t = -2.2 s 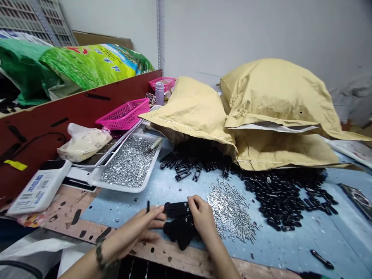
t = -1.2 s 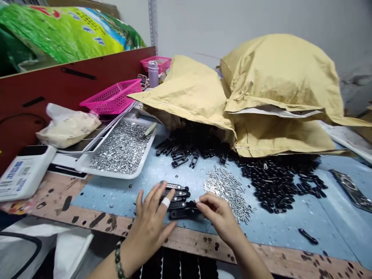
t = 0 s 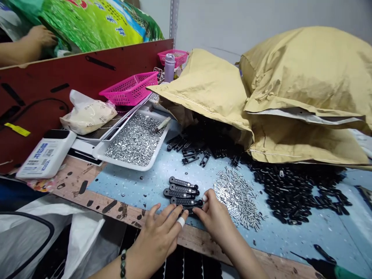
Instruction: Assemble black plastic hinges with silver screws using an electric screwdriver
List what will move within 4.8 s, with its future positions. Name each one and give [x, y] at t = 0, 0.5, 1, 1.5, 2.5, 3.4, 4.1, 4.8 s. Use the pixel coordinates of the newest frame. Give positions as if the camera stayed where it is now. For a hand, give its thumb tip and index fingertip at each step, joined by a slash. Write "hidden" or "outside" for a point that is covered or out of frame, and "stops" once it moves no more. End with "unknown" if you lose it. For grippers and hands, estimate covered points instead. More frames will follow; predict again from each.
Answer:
black adhesive strip: hidden hidden hidden hidden [202, 246] [184, 203] hidden hidden
left hand: [182, 228]/[190, 213] [181, 225]/[191, 214] outside/[233, 278] outside [184, 244]/[197, 224] [171, 221]/[181, 205] [158, 211]/[176, 198] [159, 214]/[173, 198]
right hand: [198, 207]/[201, 202] [225, 239]/[222, 223] outside/[243, 275] [242, 270]/[236, 268] [218, 244]/[216, 253] [190, 198]/[193, 208] [179, 210]/[178, 217] [182, 189]/[183, 199]

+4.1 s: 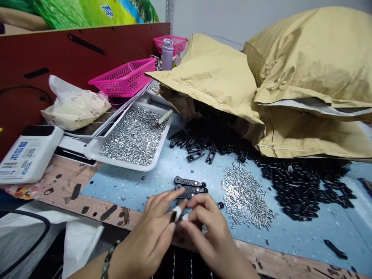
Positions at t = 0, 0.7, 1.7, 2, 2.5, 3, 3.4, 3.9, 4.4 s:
bunch of black plastic hinges: [195, 198] [185, 199] [186, 197] [197, 204] [197, 204] [197, 204] [196, 205] [180, 215] hidden
left hand: [165, 217]/[184, 201] [166, 219]/[181, 200] [166, 206]/[179, 183] [168, 208]/[184, 191] [169, 208]/[184, 191] [178, 212]/[189, 194] [193, 213]/[198, 191] [181, 239]/[183, 209] outside
right hand: [190, 216]/[189, 224] [190, 189]/[192, 200] [189, 194]/[190, 201] [193, 181]/[198, 190] [194, 184]/[198, 191] [210, 196]/[216, 185] [201, 211]/[202, 192] [242, 277]/[241, 266] [247, 262]/[245, 254]

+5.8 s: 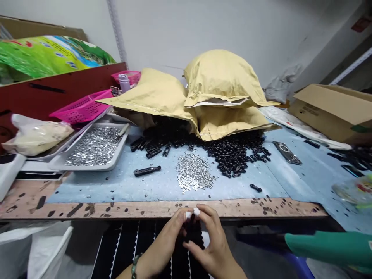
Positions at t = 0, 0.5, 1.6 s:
black plastic hinge: [147, 170] [147, 170] [155, 196]
black adhesive strip: [192, 220] [174, 201] [153, 195]
left hand: [182, 214]/[196, 211] [158, 189]/[179, 192] [144, 200]/[145, 188]
right hand: [191, 237]/[195, 212] [182, 202]/[175, 196] [158, 186]/[162, 195]

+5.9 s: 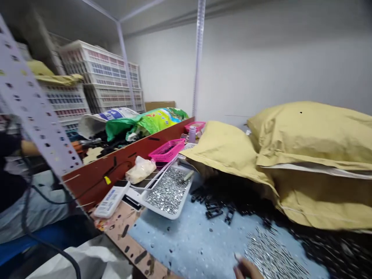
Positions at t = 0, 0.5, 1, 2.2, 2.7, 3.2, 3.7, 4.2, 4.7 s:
black plastic hinge: hidden hidden [205, 237] [210, 248] outside [212, 249] [230, 259] [225, 258] [213, 277]

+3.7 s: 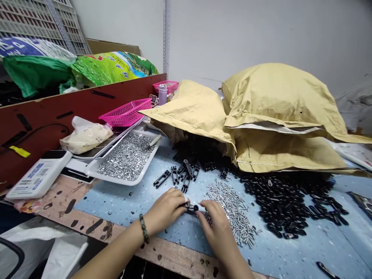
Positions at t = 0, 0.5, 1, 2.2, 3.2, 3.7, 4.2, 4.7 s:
black plastic hinge: [189, 207] [185, 207] [174, 223] stops
black plastic hinge: hidden hidden [185, 188] [193, 191] [178, 213] stops
black plastic hinge: hidden hidden hidden hidden [188, 168] [189, 181] [184, 182] [187, 181]
left hand: [186, 207]/[189, 207] [184, 206]/[190, 204] [184, 186]/[187, 187] [194, 194]/[188, 199] [180, 193]/[185, 187] [191, 185]/[190, 186] [190, 193]/[190, 189] [189, 188]/[187, 188]
right hand: [200, 210]/[198, 205] [193, 214]/[189, 210] [188, 198]/[187, 193] [199, 192]/[200, 193] [195, 176]/[192, 168] [240, 182]/[238, 181] unknown

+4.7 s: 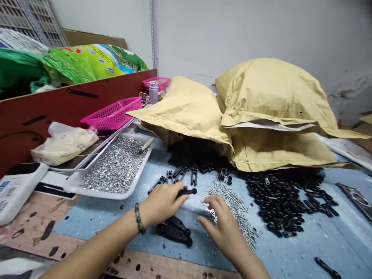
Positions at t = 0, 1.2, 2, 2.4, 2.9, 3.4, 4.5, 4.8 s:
black plastic hinge: [185, 191] [189, 214] [183, 209] [184, 214] stops
black plastic hinge: hidden hidden hidden [198, 177] [197, 183] [200, 189] [191, 204] [182, 208]
left hand: [187, 197]/[185, 196] [189, 216]/[195, 219] [184, 210]/[189, 213] [188, 190]/[196, 177] [202, 186]/[198, 189] [202, 189]/[193, 194] [189, 200]/[193, 203] [184, 188]/[189, 185]
right hand: [199, 214]/[199, 207] [200, 231]/[193, 230] [196, 221]/[191, 221] [198, 183]/[195, 178] [228, 180]/[227, 179] [211, 191]/[208, 189] [201, 209]/[197, 207] [204, 170]/[205, 163]

